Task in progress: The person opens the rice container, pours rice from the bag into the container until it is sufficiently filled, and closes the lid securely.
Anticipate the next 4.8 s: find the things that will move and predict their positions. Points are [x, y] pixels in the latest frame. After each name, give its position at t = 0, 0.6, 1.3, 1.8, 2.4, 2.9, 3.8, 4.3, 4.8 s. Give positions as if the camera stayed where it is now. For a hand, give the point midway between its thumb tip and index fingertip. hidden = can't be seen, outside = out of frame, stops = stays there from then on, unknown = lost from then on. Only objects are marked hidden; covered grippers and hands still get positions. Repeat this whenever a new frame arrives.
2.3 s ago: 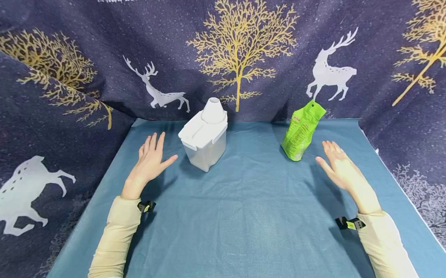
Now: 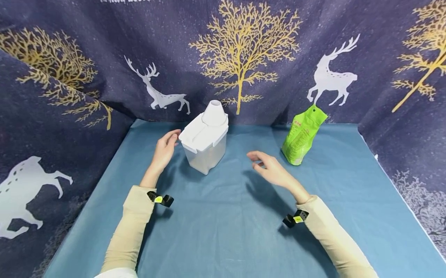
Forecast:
white plastic rice container: [205, 140] [205, 140] [205, 140] [205, 140] [206, 143] [209, 146] [217, 152] [222, 156] [230, 159]
left hand: [176, 132] [181, 127] [189, 125] [190, 124] [191, 129] [192, 133] [198, 141] [204, 145] [212, 148]
right hand: [248, 161] [232, 146] [225, 134] [221, 133] unknown

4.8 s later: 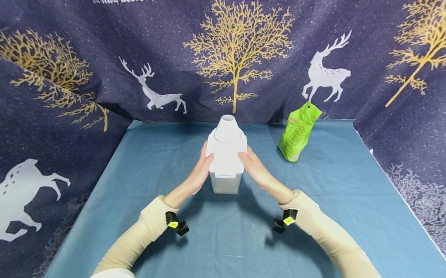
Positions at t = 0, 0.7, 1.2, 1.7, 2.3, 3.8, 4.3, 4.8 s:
white plastic rice container: [226, 157] [231, 159] [232, 160] [234, 160] [235, 162] [243, 166] stops
left hand: [209, 147] [213, 150] [214, 150] [215, 150] [217, 151] [223, 154] stops

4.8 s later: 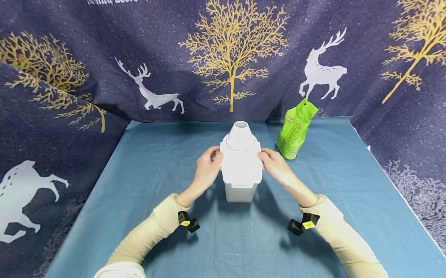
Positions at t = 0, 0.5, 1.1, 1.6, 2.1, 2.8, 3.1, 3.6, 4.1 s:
left hand: [220, 150] [220, 146] [223, 145] [223, 144] [224, 146] [223, 145] [223, 144] [224, 140] [224, 139]
right hand: [257, 154] [257, 148] stops

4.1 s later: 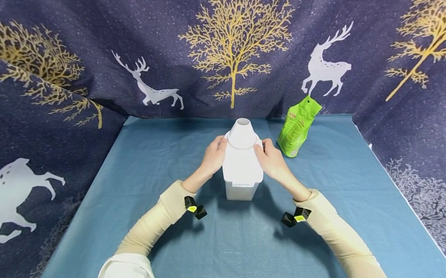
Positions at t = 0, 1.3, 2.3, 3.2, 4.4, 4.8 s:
left hand: [225, 137] [225, 137] [225, 137] [225, 137] [230, 141] [238, 152]
right hand: [257, 144] [260, 143] [258, 142] [258, 142] [256, 135] [252, 134]

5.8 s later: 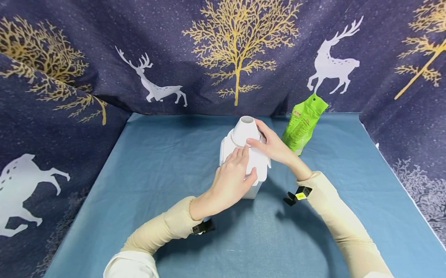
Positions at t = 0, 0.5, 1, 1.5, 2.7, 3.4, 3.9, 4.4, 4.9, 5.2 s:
white plastic rice container: [245, 161] [245, 162] [244, 162] [241, 162] [236, 165] [235, 162] stops
left hand: [250, 157] [250, 157] [246, 157] [239, 158] [224, 157] [221, 153] [222, 151] [222, 150] [222, 149] [221, 146]
right hand: [247, 129] [248, 129] [251, 130] [250, 133] [252, 142] [252, 144] stops

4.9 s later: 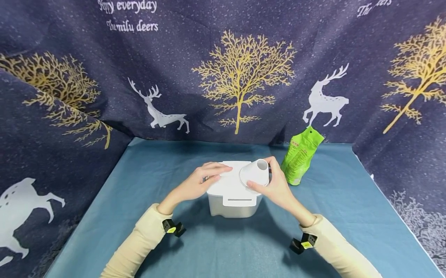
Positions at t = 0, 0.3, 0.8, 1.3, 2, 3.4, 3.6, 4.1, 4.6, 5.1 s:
left hand: [225, 174] [224, 171] [206, 164] [207, 165] [209, 165] [208, 162] [212, 162] [225, 169] [232, 174] [234, 174]
right hand: [253, 174] [252, 172] [249, 170] [249, 171] [249, 171] [250, 171] [251, 170] [263, 161] [265, 171] [264, 171]

